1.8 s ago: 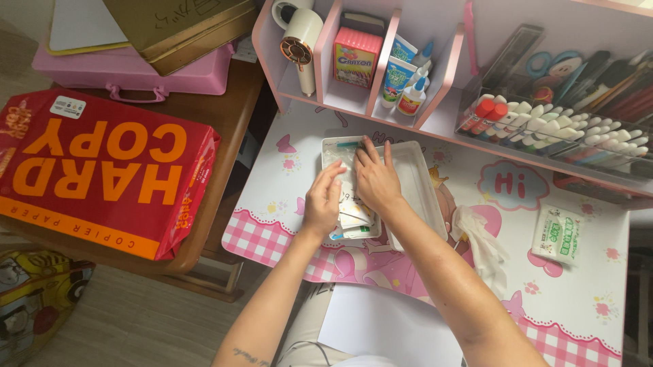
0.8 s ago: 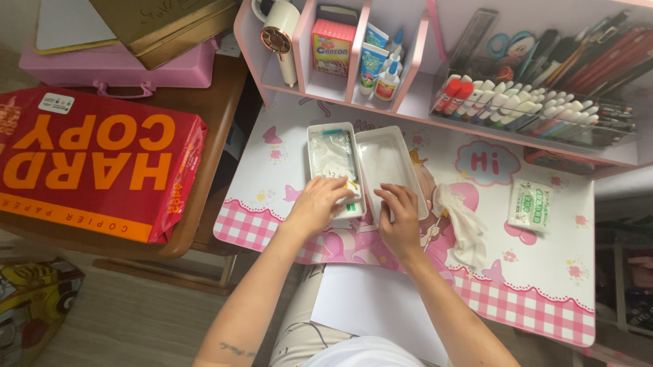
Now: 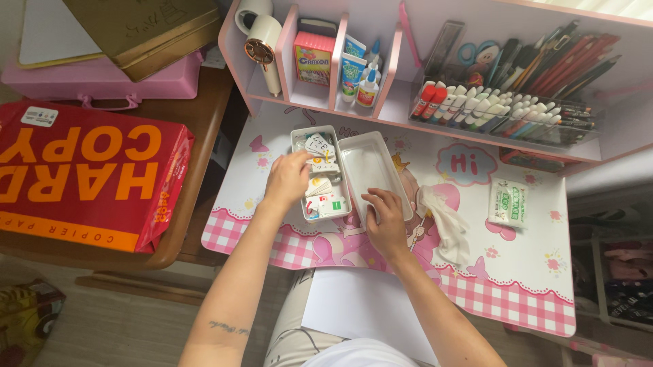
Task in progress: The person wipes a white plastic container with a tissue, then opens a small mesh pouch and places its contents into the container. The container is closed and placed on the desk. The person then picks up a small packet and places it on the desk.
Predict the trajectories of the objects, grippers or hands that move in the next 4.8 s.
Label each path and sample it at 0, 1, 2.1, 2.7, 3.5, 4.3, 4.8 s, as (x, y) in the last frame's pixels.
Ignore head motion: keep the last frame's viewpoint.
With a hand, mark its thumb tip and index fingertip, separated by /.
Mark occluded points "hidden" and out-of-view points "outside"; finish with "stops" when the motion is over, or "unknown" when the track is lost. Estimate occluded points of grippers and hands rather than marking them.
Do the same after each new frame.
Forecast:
white plastic container: (320, 174) (316, 197) (345, 188) (326, 200) (346, 202) (345, 190) (341, 192)
white lid with cartoon label: (373, 175) (371, 180) (366, 141) (352, 167) (347, 178) (346, 168) (344, 172)
stack of small math cards: (320, 165) (313, 191) (338, 189) hidden hidden hidden hidden
left hand: (308, 168)/(311, 158) (326, 218)/(320, 201) (395, 213)/(386, 207) (282, 144)/(297, 143) (305, 172)/(293, 168) (307, 159)/(298, 159) (310, 166)/(299, 164)
right hand: (370, 209)/(364, 197) (368, 231)/(367, 201) (423, 160)/(401, 150) (417, 166)/(398, 157) (386, 175)/(391, 162) (387, 165)/(388, 153) (382, 170)/(386, 157)

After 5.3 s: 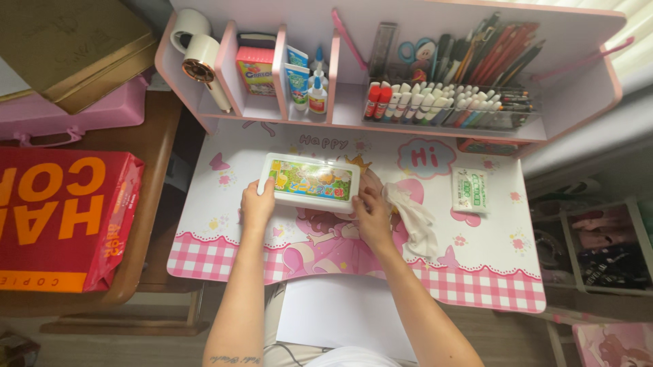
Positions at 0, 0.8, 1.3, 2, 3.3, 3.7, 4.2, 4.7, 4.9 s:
white plastic container: (310, 204) (383, 176) (407, 176) (417, 170) (417, 139) (410, 137) (417, 139) stops
white lid with cartoon label: (311, 182) (390, 152) (412, 153) (422, 148) (420, 133) stops
left hand: (270, 179)/(260, 180) (338, 151)/(336, 154) (369, 160)/(358, 151) (399, 196)/(396, 166) (395, 172)/(374, 140) (388, 168)/(370, 135) (391, 174)/(378, 144) (418, 228)/(425, 212) (409, 217)/(408, 197)
right hand: (357, 197)/(358, 191) (430, 177)/(432, 169) (447, 175)/(452, 164) (412, 191)/(421, 170) (420, 169)/(428, 135) (418, 166)/(425, 133) (456, 166)/(448, 145) (461, 209)/(468, 192) (464, 215)/(465, 201)

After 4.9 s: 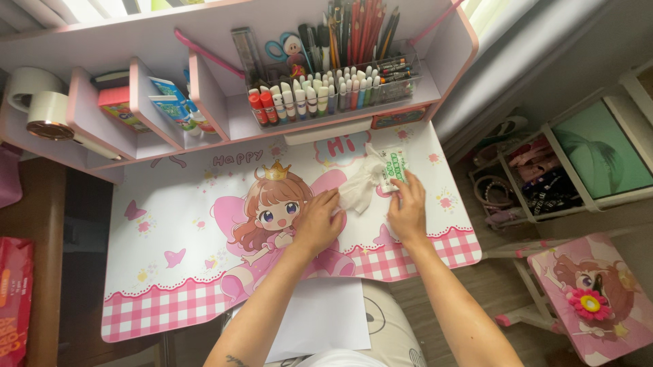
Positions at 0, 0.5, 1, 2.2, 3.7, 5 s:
green and white wipes packet: (394, 168) (393, 167) (323, 135) (231, 120) (260, 190) (234, 115)
left hand: (341, 213)/(337, 193) (326, 213)/(321, 196) (294, 205)/(286, 188) (237, 211)/(232, 196) (236, 198)/(235, 170) (199, 215)/(194, 192)
right hand: (395, 195)/(393, 180) (402, 192)/(404, 173) (336, 177)/(336, 150) (254, 173)/(243, 143) (296, 188)/(287, 174) (235, 157)/(247, 119)

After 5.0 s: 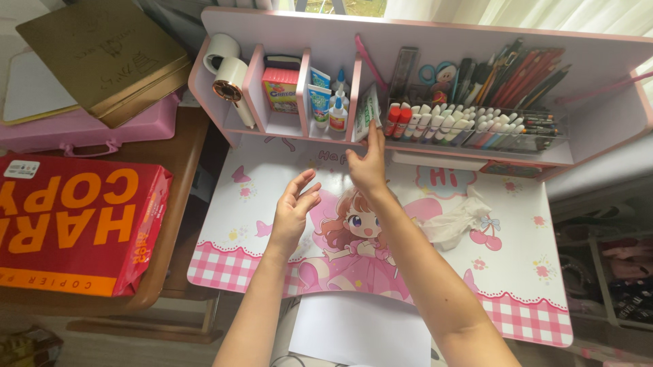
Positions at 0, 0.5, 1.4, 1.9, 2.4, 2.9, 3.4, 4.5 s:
white tissue: (456, 219) (456, 219) (469, 213) (481, 240) (461, 267) (452, 247) (471, 221) (317, 207)
left hand: (314, 193)/(312, 172) (324, 194)/(323, 176) (399, 207)/(396, 182) (441, 231)/(432, 185) (425, 235)/(417, 205) (408, 219)/(400, 200) (336, 199)/(330, 183) (279, 213)/(275, 200)
right hand: (349, 151)/(373, 119) (362, 170)/(382, 136) (445, 215)/(449, 210) (469, 203)/(468, 198) (477, 234)/(483, 219) (423, 246)/(450, 223) (448, 206)/(482, 191) (311, 213)/(314, 186)

